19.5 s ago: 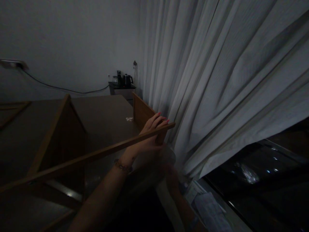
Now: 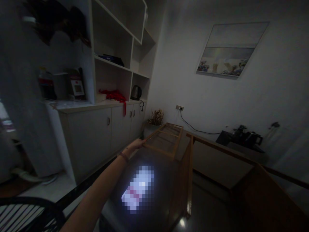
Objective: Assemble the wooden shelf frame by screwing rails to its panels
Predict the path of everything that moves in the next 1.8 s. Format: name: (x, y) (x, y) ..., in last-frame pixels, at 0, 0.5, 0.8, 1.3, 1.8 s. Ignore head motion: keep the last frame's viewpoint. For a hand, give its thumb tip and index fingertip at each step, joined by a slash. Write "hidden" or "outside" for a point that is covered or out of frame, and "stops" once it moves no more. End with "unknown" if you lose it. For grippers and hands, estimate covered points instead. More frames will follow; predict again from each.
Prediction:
ladder-shaped wooden side frame: (167, 137) (157, 107) (139, 72) hidden hidden
left hand: (147, 141)/(146, 142) (140, 132)/(139, 139) (130, 127)/(128, 135) (143, 204)/(134, 211) unknown

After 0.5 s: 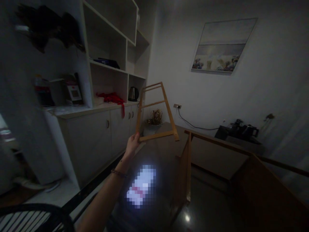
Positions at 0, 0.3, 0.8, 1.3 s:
ladder-shaped wooden side frame: (154, 107) (135, 75) outside hidden
left hand: (140, 132)/(139, 139) (129, 128)/(128, 135) (146, 192)/(139, 200) outside

